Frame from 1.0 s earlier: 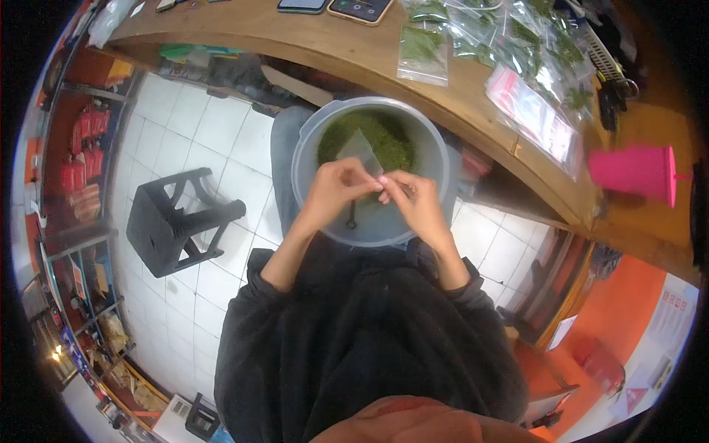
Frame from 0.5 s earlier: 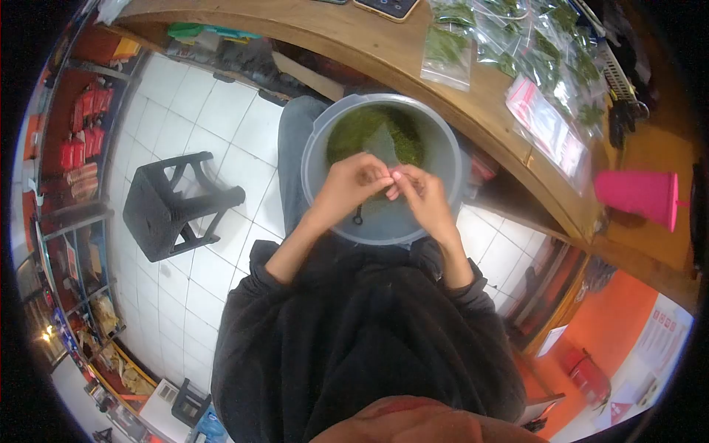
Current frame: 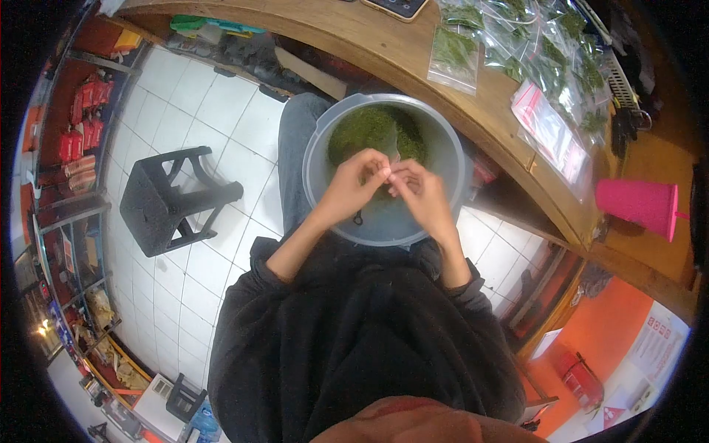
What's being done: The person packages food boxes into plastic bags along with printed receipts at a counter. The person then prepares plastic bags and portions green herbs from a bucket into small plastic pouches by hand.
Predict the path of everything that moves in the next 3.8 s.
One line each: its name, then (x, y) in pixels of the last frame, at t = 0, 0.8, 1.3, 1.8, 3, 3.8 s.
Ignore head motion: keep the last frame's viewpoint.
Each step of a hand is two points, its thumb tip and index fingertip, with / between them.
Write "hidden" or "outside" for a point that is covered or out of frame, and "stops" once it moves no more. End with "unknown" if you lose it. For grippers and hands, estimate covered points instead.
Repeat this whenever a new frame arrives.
small clear plastic pouch: (391, 151) (385, 161) (391, 170) (316, 172) (280, 167) (366, 164)
black measuring spoon: (358, 215) (358, 215) (358, 215) (361, 179) (376, 181) (387, 182)
left hand: (388, 174)/(387, 167) (380, 174)/(372, 176) (386, 188)/(400, 153) (289, 180)/(324, 118) (286, 190)/(287, 127) (383, 175)/(375, 142)
right hand: (395, 175)/(392, 172) (401, 169)/(406, 164) (384, 175)/(391, 145) (362, 187)/(369, 163) (389, 204)/(382, 178) (389, 180)/(391, 168)

